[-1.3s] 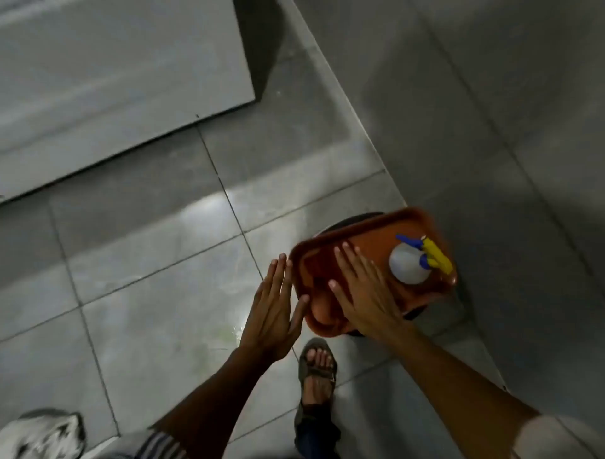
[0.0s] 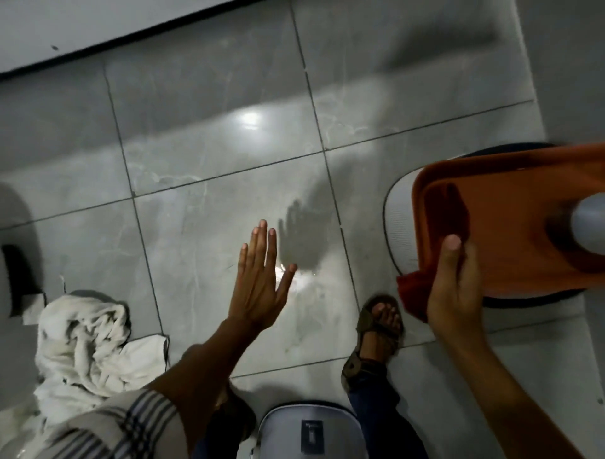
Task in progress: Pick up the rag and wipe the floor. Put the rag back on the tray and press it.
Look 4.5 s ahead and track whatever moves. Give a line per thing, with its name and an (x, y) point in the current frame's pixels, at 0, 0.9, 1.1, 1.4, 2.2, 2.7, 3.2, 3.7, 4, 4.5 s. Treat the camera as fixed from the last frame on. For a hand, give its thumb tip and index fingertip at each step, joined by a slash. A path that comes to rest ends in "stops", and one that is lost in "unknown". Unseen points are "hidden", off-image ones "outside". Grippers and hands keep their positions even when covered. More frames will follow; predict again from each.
dark red rag: (416, 292) (232, 265) (263, 293) (247, 246) (265, 286) (249, 264) (278, 320) (498, 220) (473, 194) (497, 188)
left hand: (291, 265)/(268, 229) (212, 291)/(199, 271) (212, 290)/(200, 271) (212, 290)/(200, 271) (211, 292)/(199, 272) (211, 291)/(201, 270) (221, 308)/(215, 287) (393, 245)/(378, 203) (446, 231)/(435, 194) (441, 218)/(428, 167)
right hand: (452, 237)/(435, 223) (230, 279)/(236, 255) (256, 308)/(266, 286) (240, 260)/(251, 239) (261, 300)/(270, 278) (251, 278)/(252, 259) (285, 308)/(276, 289) (508, 227)/(512, 196) (466, 214)/(482, 183) (489, 210)/(507, 174)

